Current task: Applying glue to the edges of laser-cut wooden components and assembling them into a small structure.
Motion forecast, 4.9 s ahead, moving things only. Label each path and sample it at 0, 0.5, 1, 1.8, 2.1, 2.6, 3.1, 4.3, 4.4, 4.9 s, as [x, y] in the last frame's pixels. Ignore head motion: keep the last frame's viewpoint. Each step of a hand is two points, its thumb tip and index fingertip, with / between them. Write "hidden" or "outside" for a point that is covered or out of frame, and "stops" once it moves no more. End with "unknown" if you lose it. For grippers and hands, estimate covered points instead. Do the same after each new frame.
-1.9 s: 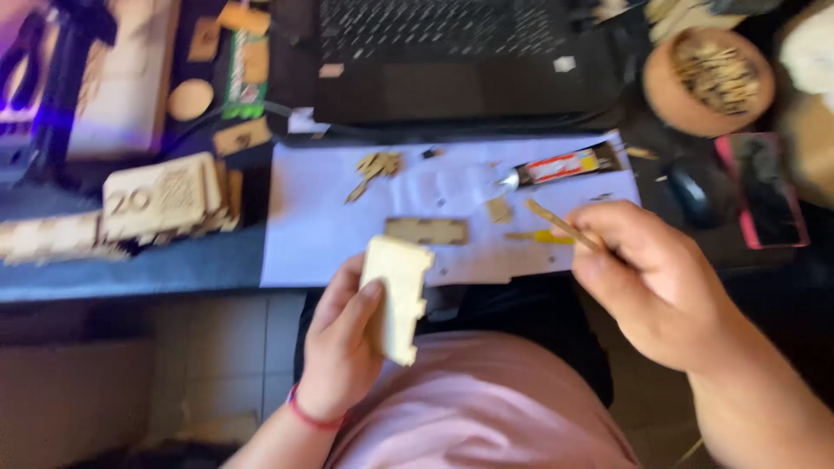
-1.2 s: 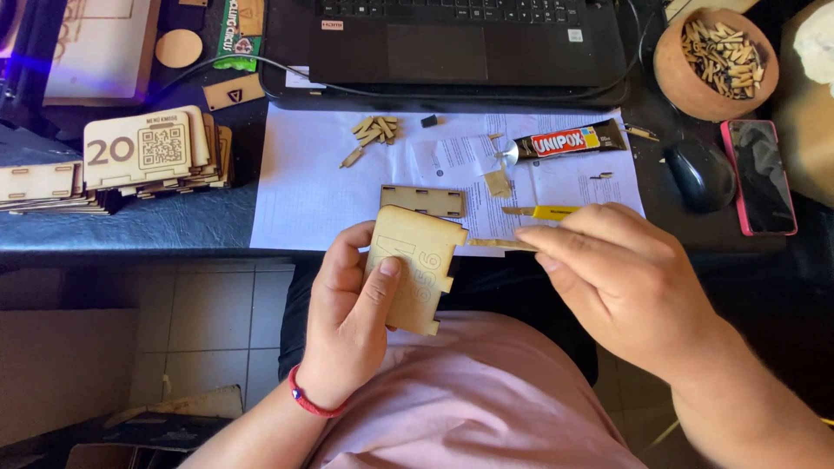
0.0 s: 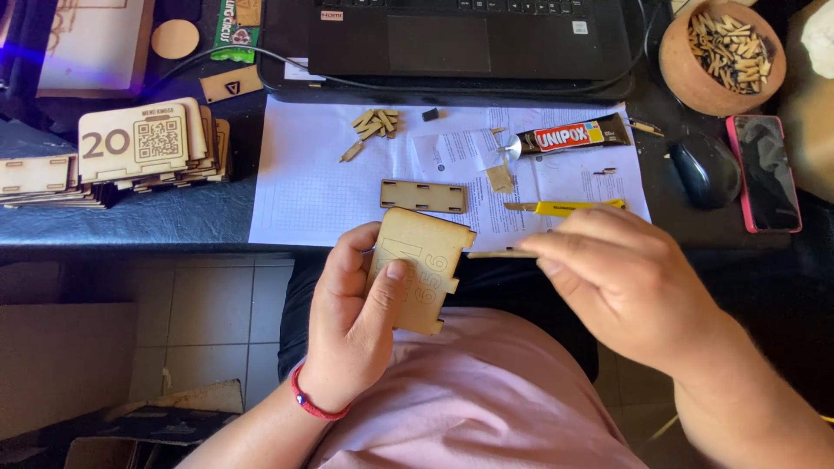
engraved wooden panel with three tabs: [420, 270] [418, 274] [423, 280] [414, 263] [414, 263] [412, 264] [413, 264] [412, 259] [413, 260] [409, 253]
thin wooden glue applicator stick: [517, 254] [522, 250] [496, 240] [492, 282] [493, 278] [488, 291] [495, 287] [477, 311] [476, 311] [488, 308]
left hand: [393, 264]/[395, 234] [389, 265]/[396, 235] [399, 262]/[413, 241] [388, 263]/[386, 229] [388, 262]/[386, 229] [386, 261]/[384, 229] [387, 261]/[387, 230] [388, 256]/[390, 227] [391, 256]/[393, 227] [386, 251]/[383, 223]
right hand: [541, 259]/[524, 240] [531, 257]/[511, 245] [505, 246]/[484, 240] [505, 290]/[489, 276] [515, 281]/[497, 261] [516, 292]/[494, 276] [522, 287]/[499, 269] [495, 307]/[478, 290] [494, 306]/[479, 291] [523, 294]/[496, 293]

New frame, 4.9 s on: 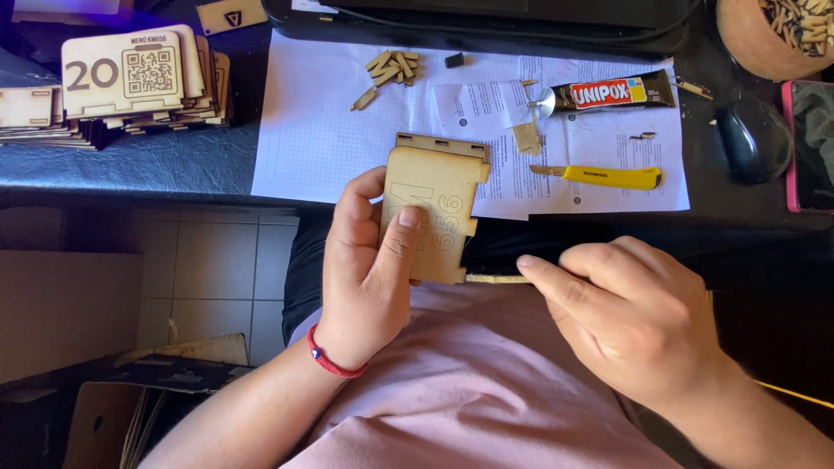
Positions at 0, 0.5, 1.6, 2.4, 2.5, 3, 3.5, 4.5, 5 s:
engraved wooden panel with three tabs: [431, 215] [430, 213] [432, 218] [360, 234] [348, 237] [341, 261] [318, 214] [390, 230] [394, 219]
thin wooden glue applicator stick: [515, 279] [511, 271] [522, 272] [565, 137] [564, 133] [551, 134] [558, 126] [631, 162] [783, 161]
left hand: [407, 211]/[404, 180] [409, 209]/[403, 179] [410, 211]/[409, 182] [348, 254]/[349, 231] [334, 281]/[333, 231] [315, 290]/[328, 258] [298, 245]/[291, 217] [363, 205]/[388, 215] [363, 191]/[388, 203]
right hand: [555, 266]/[526, 264] [542, 259]/[514, 255] [554, 258]/[531, 253] [589, 144]/[579, 154] [587, 141]/[579, 156] [570, 143]/[566, 148] [576, 132]/[556, 135] [659, 157]/[642, 163] [827, 184]/[815, 175]

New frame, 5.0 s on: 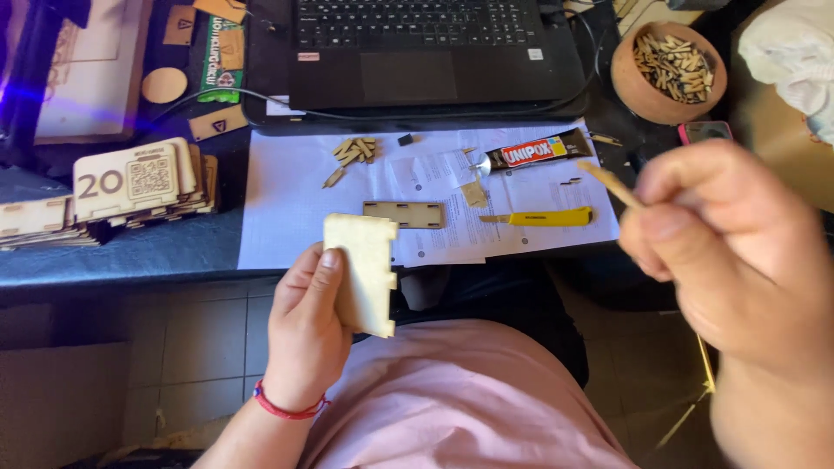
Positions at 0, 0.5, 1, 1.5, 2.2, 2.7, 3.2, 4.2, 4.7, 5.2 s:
engraved wooden panel with three tabs: [361, 274] [385, 287] [390, 287] [391, 289] [396, 285] [394, 284] [393, 282] [393, 269] stops
thin wooden glue applicator stick: [625, 195] [487, 254] [487, 257] [483, 259] [474, 293] [476, 303] [477, 303] [464, 327] stops
left hand: [332, 253]/[355, 260] [353, 271]/[365, 301] [359, 273]/[372, 295] [361, 275]/[374, 295] [365, 267]/[371, 300] [364, 269]/[375, 296] [362, 267]/[377, 285] [364, 254]/[369, 287] [365, 255]/[375, 284] [364, 260]/[376, 278]
right hand: [653, 209]/[651, 203] [515, 262]/[510, 247] [508, 262]/[503, 250] [500, 266]/[496, 255] [494, 293]/[487, 288] [505, 295]/[494, 301] [498, 303]/[494, 297] [489, 320]/[481, 322] [488, 325]/[484, 320] [491, 329]/[485, 327]

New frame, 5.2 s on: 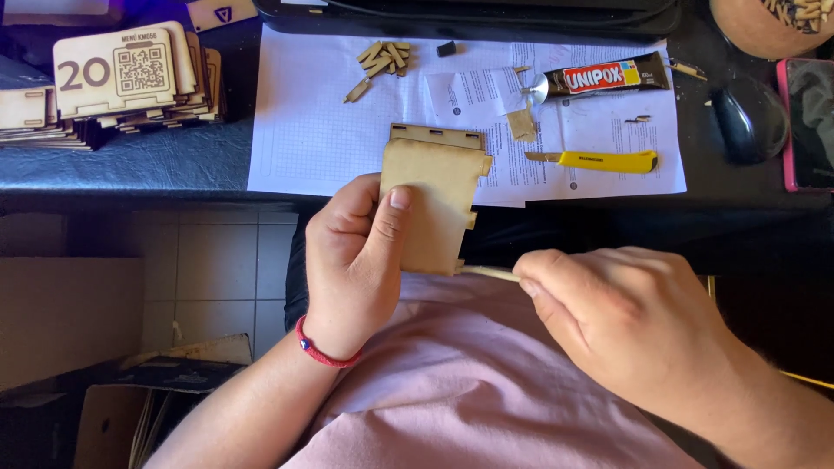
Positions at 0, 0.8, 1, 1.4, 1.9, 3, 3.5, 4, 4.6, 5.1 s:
engraved wooden panel with three tabs: [430, 206] [429, 205] [427, 204] [418, 205] [401, 237] [405, 242] [433, 251] stops
thin wooden glue applicator stick: [508, 275] [508, 276] [512, 274] [562, 240] [585, 124] [561, 161] [486, 280] [469, 283] [472, 280] [469, 308]
left hand: [397, 192]/[407, 215] [395, 186]/[410, 207] [395, 187]/[408, 208] [386, 190]/[405, 177] [392, 205]/[423, 172] [400, 213]/[428, 193] [419, 218]/[452, 202] [416, 220]/[451, 192] [414, 220]/[448, 192] [414, 220]/[444, 194]
right hand: [538, 285]/[532, 282] [542, 287]/[533, 284] [547, 286]/[535, 281] [602, 252]/[589, 244] [604, 137]/[596, 132] [575, 169]/[561, 169] [511, 290]/[497, 272] [494, 290]/[482, 276] [501, 286]/[491, 271] [496, 310]/[479, 297]

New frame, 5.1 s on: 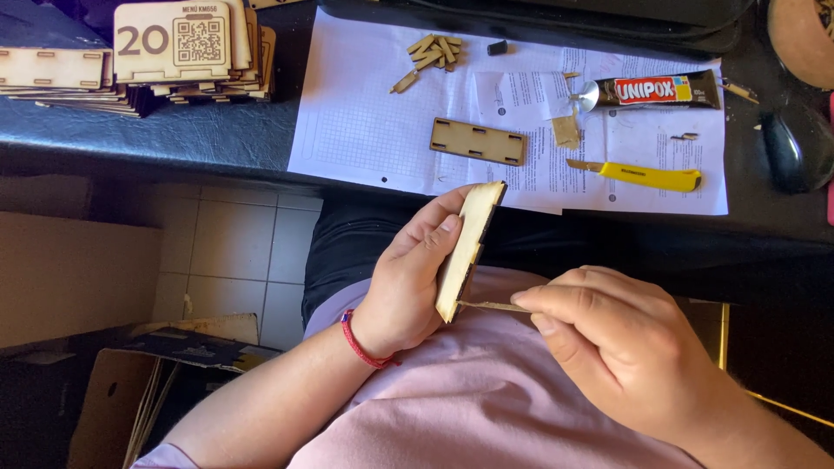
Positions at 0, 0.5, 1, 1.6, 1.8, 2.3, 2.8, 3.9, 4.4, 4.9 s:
engraved wooden panel with three tabs: [469, 251] [467, 250] [467, 253] [466, 261] [469, 264] [470, 268] [471, 268] [473, 270] [473, 271] [455, 278]
thin wooden glue applicator stick: [511, 307] [509, 296] [517, 287] [547, 268] [539, 264] [548, 243] [553, 245] [563, 259] [547, 276] [544, 325]
left hand: [457, 215]/[487, 192] [456, 217]/[487, 193] [457, 216]/[489, 194] [455, 221]/[488, 199] [455, 222]/[487, 199] [458, 226]/[491, 202] [459, 226]/[494, 204] [463, 229]/[495, 204] [459, 228]/[491, 204] [461, 237]/[501, 215]
right hand: [539, 313]/[522, 297] [539, 291]/[530, 284] [545, 283]/[538, 277] [580, 269]/[578, 266] [566, 270]/[563, 261] [575, 248]/[572, 241] [584, 248]/[578, 240] [588, 260]/[595, 256] [576, 290]/[571, 274] [576, 331]/[559, 315]

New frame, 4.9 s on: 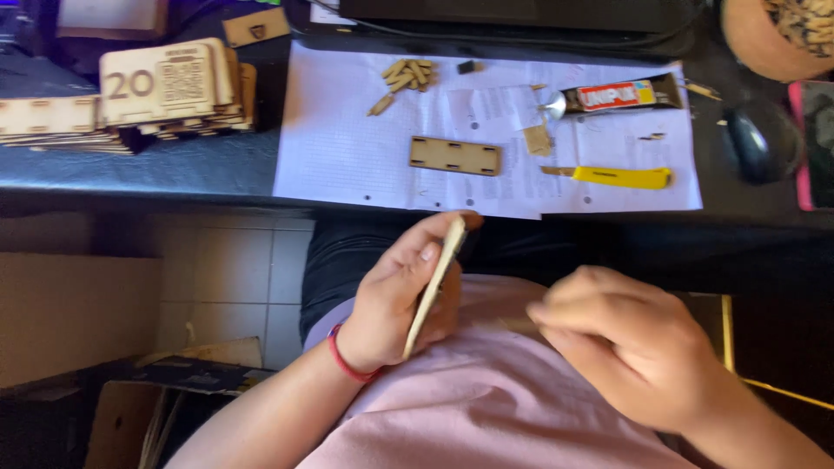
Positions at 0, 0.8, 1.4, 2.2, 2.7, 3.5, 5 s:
thin wooden glue applicator stick: [516, 326] [502, 319] [500, 291] [511, 297] [512, 299] [507, 309] [514, 290]
left hand: [436, 247]/[475, 223] [448, 274]/[506, 251] [446, 260]/[492, 237] [443, 259]/[489, 235] [443, 259]/[487, 234] [435, 250]/[471, 226] [430, 247]/[467, 221]
right hand: [547, 330]/[529, 316] [530, 326]/[532, 305] [530, 298]/[526, 285] [536, 306]/[530, 294] [540, 311]/[531, 294] [539, 316]/[530, 315] [547, 300]/[539, 294]

